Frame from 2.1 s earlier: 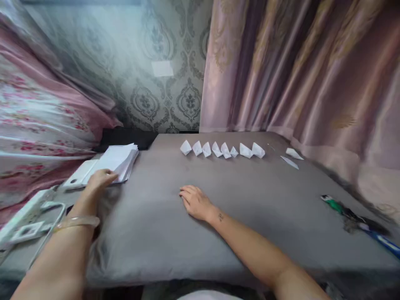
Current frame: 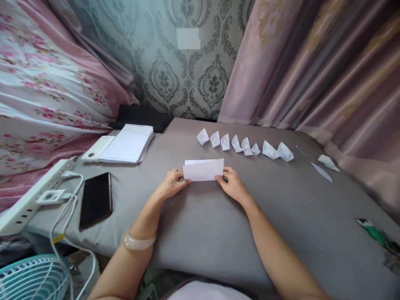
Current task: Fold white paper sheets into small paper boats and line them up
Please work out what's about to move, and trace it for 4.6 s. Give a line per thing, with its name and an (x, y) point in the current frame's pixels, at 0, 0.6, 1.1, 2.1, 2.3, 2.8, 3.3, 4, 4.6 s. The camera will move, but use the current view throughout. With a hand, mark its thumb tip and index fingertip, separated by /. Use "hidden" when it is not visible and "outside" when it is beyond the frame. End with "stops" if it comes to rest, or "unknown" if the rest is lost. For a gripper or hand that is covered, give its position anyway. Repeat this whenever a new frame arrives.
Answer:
white paper sheet: (204, 170) (202, 170) (202, 170) (203, 167) (204, 167) (207, 169) (212, 178) (212, 171) (210, 171)
left hand: (189, 179)/(186, 183) (189, 176)/(184, 180) (187, 178)/(196, 174) (209, 180)/(208, 174) (206, 175)/(209, 172) (200, 166)/(203, 166) (191, 182)/(202, 175) (201, 176)/(200, 179) (200, 175)/(197, 178)
right hand: (217, 177)/(217, 178) (218, 175)/(221, 180) (220, 176)/(220, 174) (220, 179)/(215, 180) (221, 174)/(215, 173) (220, 169)/(220, 164) (220, 178)/(217, 175) (223, 177)/(220, 180) (219, 174)/(223, 179)

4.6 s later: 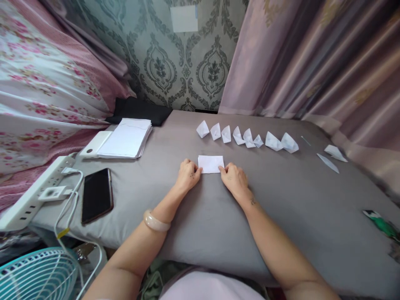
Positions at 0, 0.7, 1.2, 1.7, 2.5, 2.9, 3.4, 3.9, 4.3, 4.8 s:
white paper sheet: (211, 164) (209, 164) (210, 164) (210, 165) (210, 161) (206, 163) (203, 161) stops
left hand: (200, 168)/(198, 172) (199, 167)/(200, 164) (201, 169)/(198, 160) (201, 170)/(199, 168) (200, 166)/(205, 164) (190, 169)/(199, 164) (199, 174)/(200, 173) (199, 170)/(197, 172) (199, 170)/(197, 173) (198, 171)/(210, 170)
right hand: (220, 167)/(224, 172) (219, 173)/(210, 167) (220, 173)/(212, 167) (221, 172)/(214, 166) (221, 168)/(216, 169) (217, 175)/(210, 177) (215, 168)/(215, 171) (215, 165)/(219, 169) stops

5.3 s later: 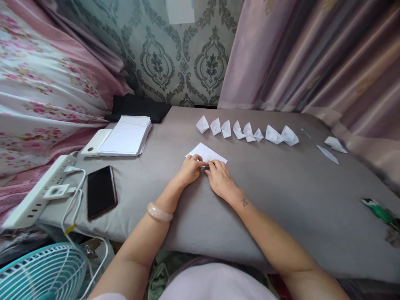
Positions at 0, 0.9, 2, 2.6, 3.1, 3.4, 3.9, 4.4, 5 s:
left hand: (197, 167)/(210, 166) (188, 165)/(187, 149) (201, 168)/(199, 169) (197, 161)/(196, 161) (197, 161)/(196, 160) (197, 160)/(197, 161) (197, 160)/(196, 158) (200, 172)/(202, 172) (203, 166)/(206, 163)
right hand: (208, 170)/(206, 163) (204, 171)/(202, 163) (216, 171)/(205, 169) (217, 171)/(205, 169) (211, 172)/(203, 169) (210, 173)/(203, 169) (208, 172)/(204, 170) (205, 171)/(204, 173) (208, 168)/(205, 171)

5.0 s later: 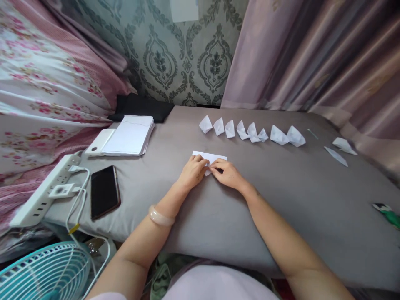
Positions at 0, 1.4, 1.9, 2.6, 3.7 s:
left hand: (207, 167)/(209, 164) (208, 169)/(206, 164) (208, 169)/(206, 162) (208, 169)/(197, 149) (208, 169)/(201, 149)
right hand: (212, 169)/(208, 172) (214, 159)/(212, 159) (215, 160)/(210, 154) (212, 160)/(208, 156) (209, 159)/(209, 157)

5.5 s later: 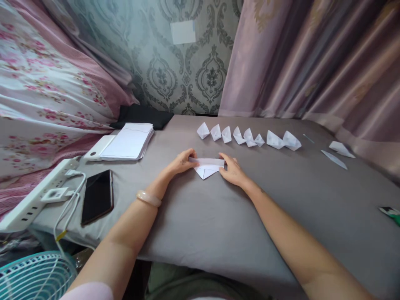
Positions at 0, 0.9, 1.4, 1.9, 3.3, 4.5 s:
left hand: (200, 164)/(196, 160) (200, 159)/(199, 160) (199, 169)/(200, 172) (198, 166)/(189, 171) (195, 166)/(197, 158) (203, 170)/(202, 167)
right hand: (222, 167)/(218, 154) (223, 160)/(220, 162) (223, 171)/(220, 174) (223, 166)/(226, 172) (225, 167)/(230, 170) (229, 170)/(225, 170)

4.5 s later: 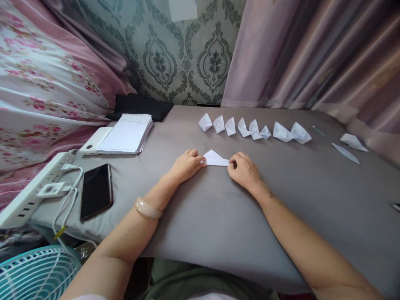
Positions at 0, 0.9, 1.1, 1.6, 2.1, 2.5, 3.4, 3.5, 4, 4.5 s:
white paper sheet: (215, 159) (233, 158) (237, 154) (213, 175) (201, 165) (199, 161) (199, 164) (200, 164) (203, 168) (204, 170)
left hand: (205, 165)/(205, 162) (232, 176)/(224, 176) (230, 188)/(226, 189) (211, 152)/(213, 154) (200, 142)/(204, 143) (197, 141)/(204, 139) (198, 141)/(205, 137) (199, 142)/(205, 138) (203, 144)/(209, 140) (204, 145)/(210, 142)
right hand: (233, 165)/(229, 165) (233, 150)/(232, 153) (239, 147)/(238, 150) (211, 165)/(214, 170) (204, 150)/(205, 148) (201, 150)/(197, 141) (200, 146)/(195, 138) (201, 145)/(196, 139) (205, 144)/(199, 142) (206, 144)/(200, 144)

